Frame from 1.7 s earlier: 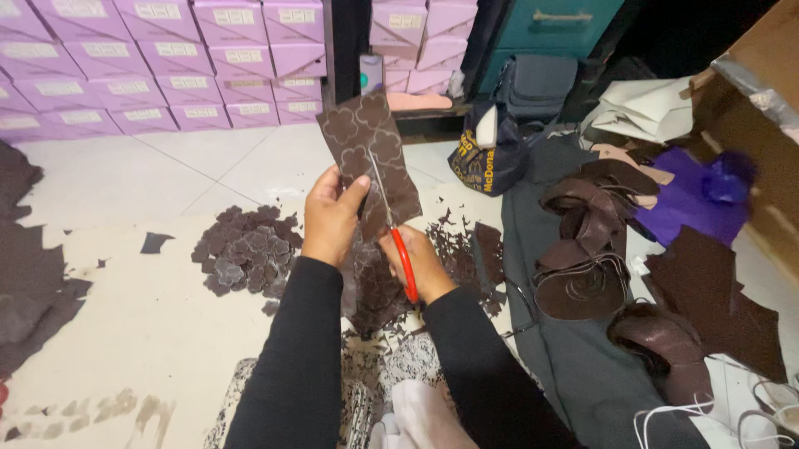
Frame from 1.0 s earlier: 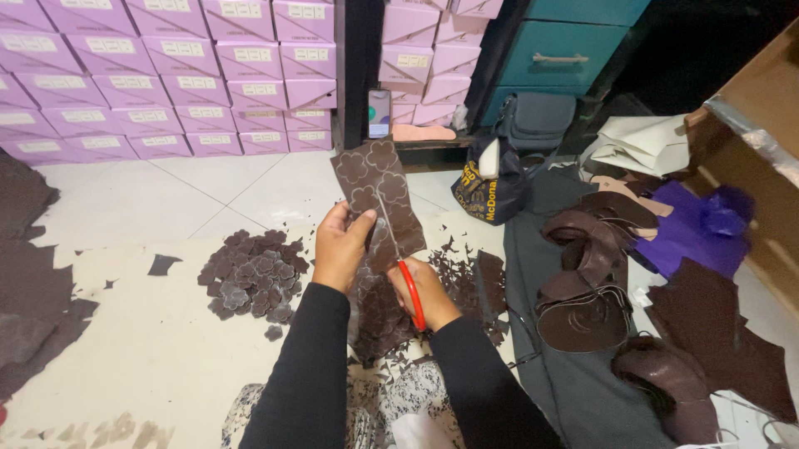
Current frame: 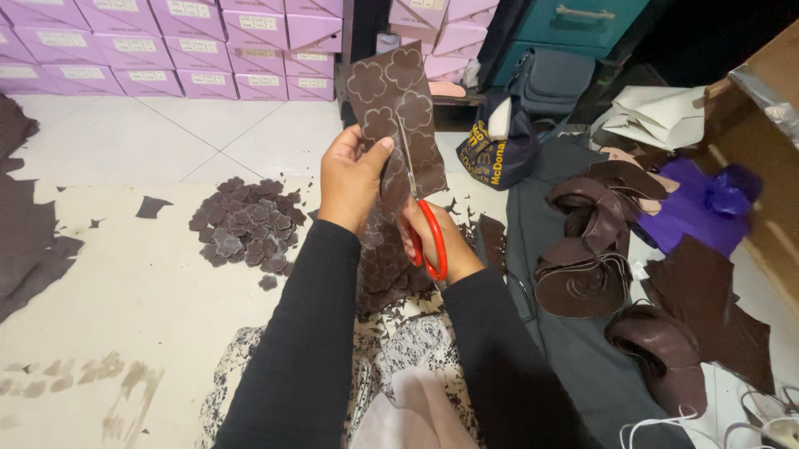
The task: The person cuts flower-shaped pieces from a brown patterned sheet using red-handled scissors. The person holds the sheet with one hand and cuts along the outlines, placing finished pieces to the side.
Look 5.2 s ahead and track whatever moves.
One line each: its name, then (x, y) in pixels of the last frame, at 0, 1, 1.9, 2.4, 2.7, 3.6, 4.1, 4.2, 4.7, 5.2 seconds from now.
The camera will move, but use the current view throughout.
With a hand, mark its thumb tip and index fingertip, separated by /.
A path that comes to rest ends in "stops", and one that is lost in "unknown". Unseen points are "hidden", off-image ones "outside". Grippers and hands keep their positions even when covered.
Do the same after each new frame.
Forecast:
brown flower-patterned sheet: (397, 122) (395, 116) (398, 122) (389, 123) (395, 125) (395, 132) (394, 131) (392, 131) (392, 139) (401, 154)

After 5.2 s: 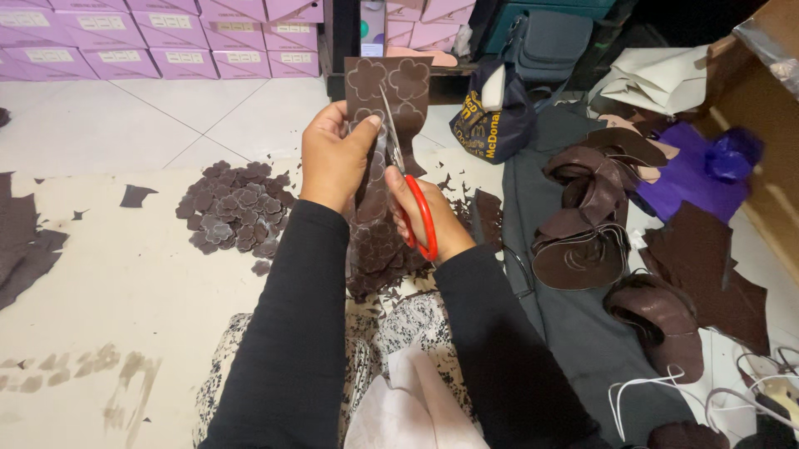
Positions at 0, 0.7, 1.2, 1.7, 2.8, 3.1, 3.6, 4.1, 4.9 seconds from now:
brown flower-patterned sheet: (386, 127) (387, 127) (388, 132) (384, 146) (384, 156) (387, 154) (389, 162) (390, 170) (382, 186)
left hand: (375, 118)/(373, 109) (379, 119)/(373, 109) (381, 122)/(376, 116) (375, 113)/(375, 114) (370, 110)/(371, 112) (375, 110)/(376, 111) (383, 113)/(383, 111) (387, 121)/(390, 116) (384, 123)/(391, 126)
right hand: (391, 170)/(402, 212) (391, 166)/(400, 210) (392, 164)/(400, 206) (391, 169)/(385, 209) (387, 170)/(383, 203) (391, 167)/(384, 205) (394, 164)/(385, 200) (398, 162)/(384, 192) (403, 163)/(404, 202)

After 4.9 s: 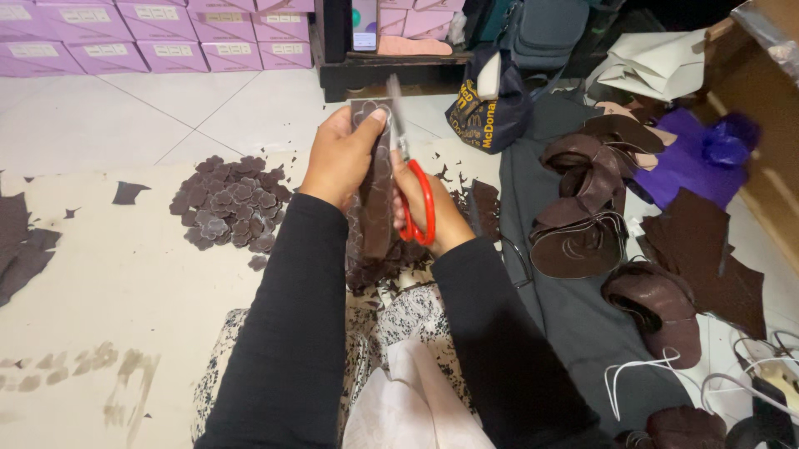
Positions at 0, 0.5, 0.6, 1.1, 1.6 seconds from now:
red-handled scissors: (407, 161) (418, 154) (421, 153) (419, 117) (451, 133)
brown flower-patterned sheet: (376, 177) (384, 175) (386, 173) (377, 146) (396, 175)
left hand: (375, 113)/(383, 116) (380, 110)/(400, 112) (388, 115)/(405, 117) (386, 90)/(399, 85) (409, 130)/(421, 138)
right hand: (396, 154)/(398, 193) (389, 179)/(397, 180) (391, 176)/(400, 180) (384, 140)/(391, 155) (411, 156)/(417, 163)

